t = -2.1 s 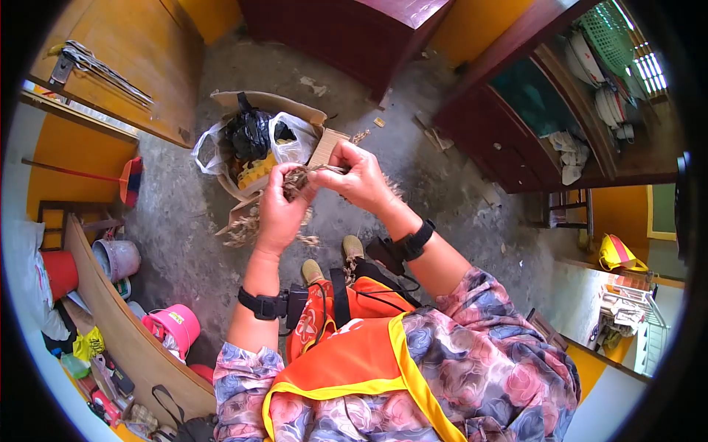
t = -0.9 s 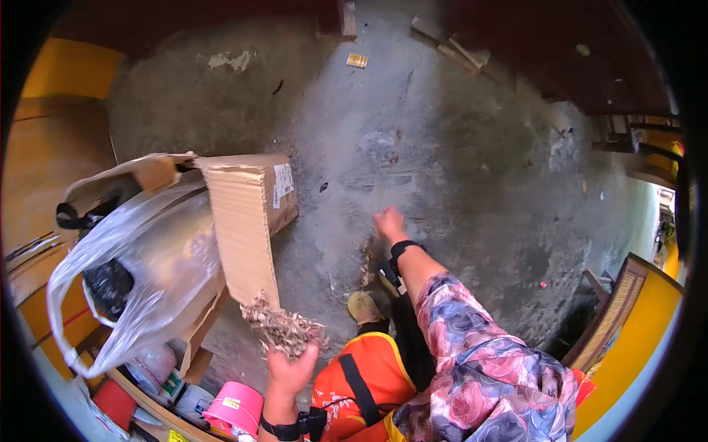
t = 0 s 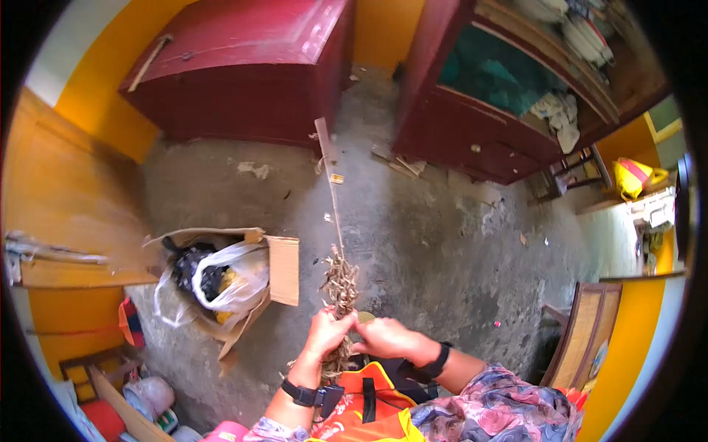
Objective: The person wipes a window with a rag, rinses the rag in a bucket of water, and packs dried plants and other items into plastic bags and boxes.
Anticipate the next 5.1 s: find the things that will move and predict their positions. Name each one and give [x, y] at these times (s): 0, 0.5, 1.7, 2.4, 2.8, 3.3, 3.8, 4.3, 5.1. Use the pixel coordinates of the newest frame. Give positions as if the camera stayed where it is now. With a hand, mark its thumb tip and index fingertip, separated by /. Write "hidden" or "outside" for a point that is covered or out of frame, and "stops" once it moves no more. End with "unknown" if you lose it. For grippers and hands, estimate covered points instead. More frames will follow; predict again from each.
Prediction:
bundle of dried plant stalks: [338, 315] [237, 352] [85, 313] [157, 324] [139, 321] [106, 312] [183, 285] [224, 296] hidden
black plastic bag: [196, 270] [196, 270] [191, 265] [216, 278] [222, 266] [284, 254] [296, 280] [320, 277] [230, 270]
black tote bag with white lettering: [174, 249] [174, 249] [174, 249] [174, 249] [174, 250] [202, 250] [207, 251] [230, 254] [144, 262]
left hand: [354, 314]/[347, 312] [256, 360]/[258, 347] [88, 304]/[90, 298] [159, 317]/[160, 311] [139, 310]/[141, 307] [105, 310]/[103, 306] [189, 280]/[182, 272] [227, 283]/[234, 282] [204, 274]/[218, 274]
right hand: [357, 341]/[362, 327] [301, 303]/[292, 276] [192, 239]/[199, 233] [208, 269]/[222, 244] [221, 244]/[230, 244] [269, 223]/[274, 222] [280, 228]/[285, 221] [311, 228]/[307, 228] [215, 251]/[218, 246]

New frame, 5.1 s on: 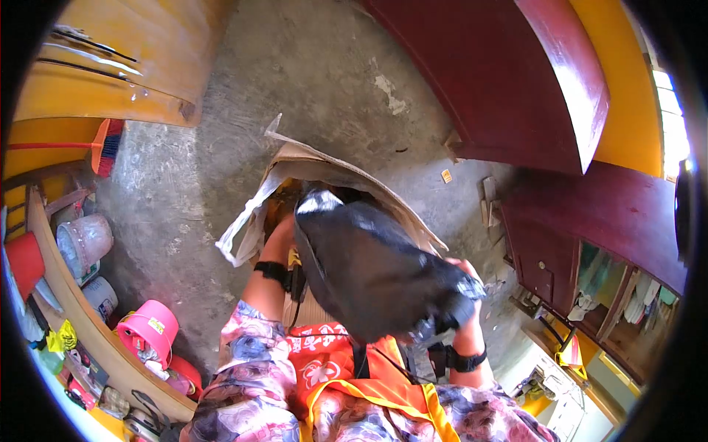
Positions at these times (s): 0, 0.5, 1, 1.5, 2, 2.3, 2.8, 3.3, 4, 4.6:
black plastic bag: [448, 314] [385, 268] [504, 332] [383, 223] [266, 243] [186, 286] [165, 366] [178, 367] [117, 324] [339, 305]
black tote bag with white lettering: [371, 271] [386, 379] outside hidden hidden hidden hidden hidden [339, 376] outside
left hand: [305, 204]/[317, 210] [308, 264]/[290, 239] [374, 313]/[377, 272] [341, 302]/[348, 260] [205, 287]/[220, 269] [139, 351]/[148, 321] [149, 402]/[152, 360] [188, 434]/[181, 386] [164, 396]/[150, 366] [330, 305]/[325, 277]
right hand: [441, 278]/[443, 270] [424, 268]/[439, 236] [572, 326]/[552, 308] [555, 302]/[532, 276] [389, 295]/[393, 285] [412, 248]/[419, 234] [395, 328]/[373, 291] [208, 415]/[198, 392] [397, 337]/[407, 314] [410, 417]/[396, 413]

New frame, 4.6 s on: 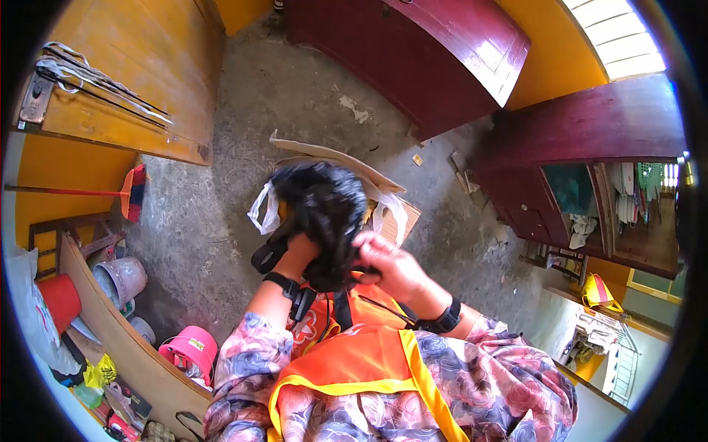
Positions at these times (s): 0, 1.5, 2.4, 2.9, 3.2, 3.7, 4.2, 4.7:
black plastic bag: [321, 210] hidden [372, 262] [438, 326] [467, 379] [486, 415] [493, 430] hidden
black tote bag with white lettering: [326, 265] [333, 241] [375, 239] [449, 308] [496, 367] [466, 419] [477, 408] [496, 397]
left hand: [325, 236]/[320, 221] [331, 250]/[328, 240] [383, 278]/[389, 270] [444, 351]/[472, 325] [475, 384]/[480, 375] [455, 427]/[455, 425] [499, 399]/[488, 397] [502, 402]/[500, 401]
right hand: [367, 247]/[356, 245] [355, 292]/[346, 271] [420, 253]/[424, 233] [496, 353]/[514, 335] [493, 404]/[498, 396] [479, 441]/[486, 438] [489, 436]/[493, 435] [497, 412]/[498, 410]

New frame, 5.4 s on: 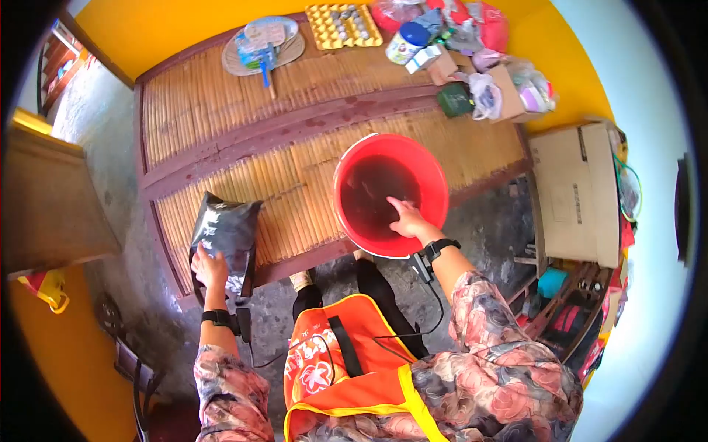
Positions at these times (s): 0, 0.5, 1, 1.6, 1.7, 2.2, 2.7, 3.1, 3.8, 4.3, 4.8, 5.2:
grey rag: hidden [401, 196] [408, 186] [390, 204] [393, 190] [397, 199] [402, 181] [396, 196] [417, 194] [409, 198] [396, 190] [437, 194]
left hand: [223, 256]/[202, 243] [390, 223]/[366, 184] [424, 201]/[424, 194] [389, 193]/[375, 180] [407, 196]/[392, 187] [393, 180]/[378, 179] [420, 194]/[416, 198] [388, 177]/[381, 179] [401, 217]/[392, 182] [410, 195]/[409, 187] [391, 207]/[391, 192] [447, 189]/[447, 178]
right hand: [392, 226]/[392, 198] [419, 188]/[409, 191] [415, 175]/[401, 181] [396, 188]/[390, 198] [401, 180]/[385, 191] [408, 197]/[400, 193] [417, 179]/[393, 186] [407, 194]/[400, 185] [456, 179]/[443, 170] [408, 199]/[403, 194] [424, 187]/[405, 206] [436, 176]/[407, 186]

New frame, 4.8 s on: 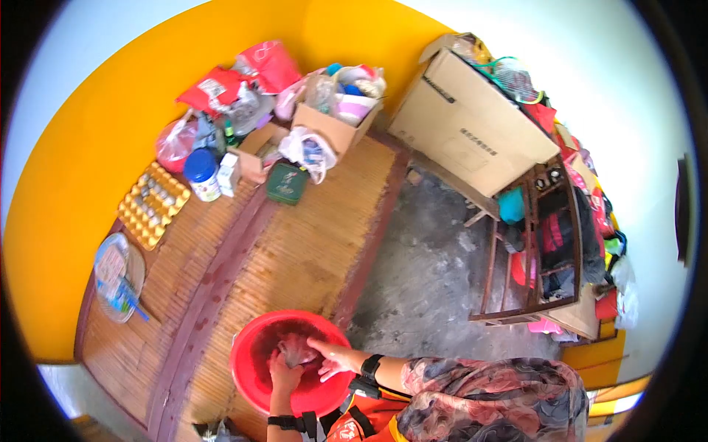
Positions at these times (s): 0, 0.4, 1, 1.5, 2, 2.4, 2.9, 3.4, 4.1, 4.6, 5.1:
grey rag: [294, 350] [313, 370] [293, 369] [303, 364] [296, 375] [319, 378] [324, 362] [317, 384] [325, 374] [335, 401] hidden
left hand: [303, 367]/[293, 352] [306, 392]/[303, 371] [263, 372]/[284, 351] [298, 348]/[285, 345] [256, 373]/[272, 352] [308, 355]/[295, 354] [306, 354]/[304, 347] [311, 369]/[291, 350] [299, 364]/[299, 360] [286, 436]/[295, 436] unknown
right hand: [310, 338]/[315, 348] [306, 337]/[292, 361] [302, 364]/[288, 376] [304, 382]/[303, 377] [304, 362]/[296, 385] [312, 386]/[312, 387] [316, 380]/[313, 374] [338, 378]/[332, 376] [324, 386]/[322, 375] [334, 368]/[312, 373] unknown

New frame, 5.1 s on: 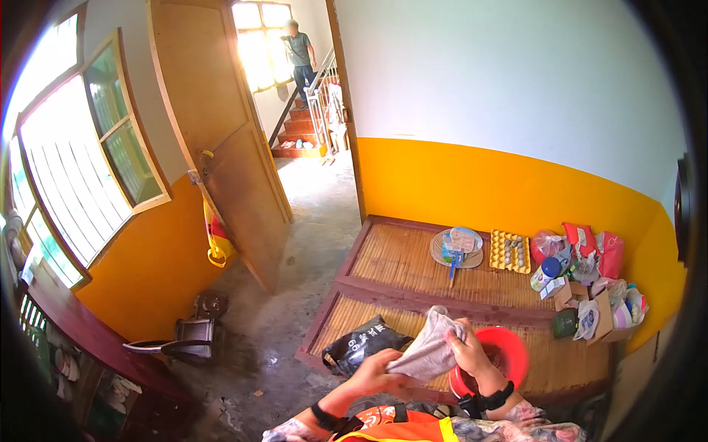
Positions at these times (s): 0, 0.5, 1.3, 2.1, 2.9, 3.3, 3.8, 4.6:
grey rag: [429, 348] [309, 380] [249, 331] [314, 340] [306, 326] [313, 337] [328, 294] [393, 347]
left hand: [404, 380]/[406, 357] [280, 382]/[275, 374] [168, 304]/[177, 290] [260, 361]/[244, 328] [234, 334]/[222, 318] [261, 343]/[254, 325] [259, 283]/[251, 269] [376, 312]/[376, 302]
right hand: [445, 334]/[445, 329] [339, 380]/[329, 365] [276, 311]/[261, 310] [358, 332]/[343, 331] [383, 314]/[362, 293] [364, 320]/[358, 313] [363, 282]/[331, 309] [407, 346]/[391, 358]

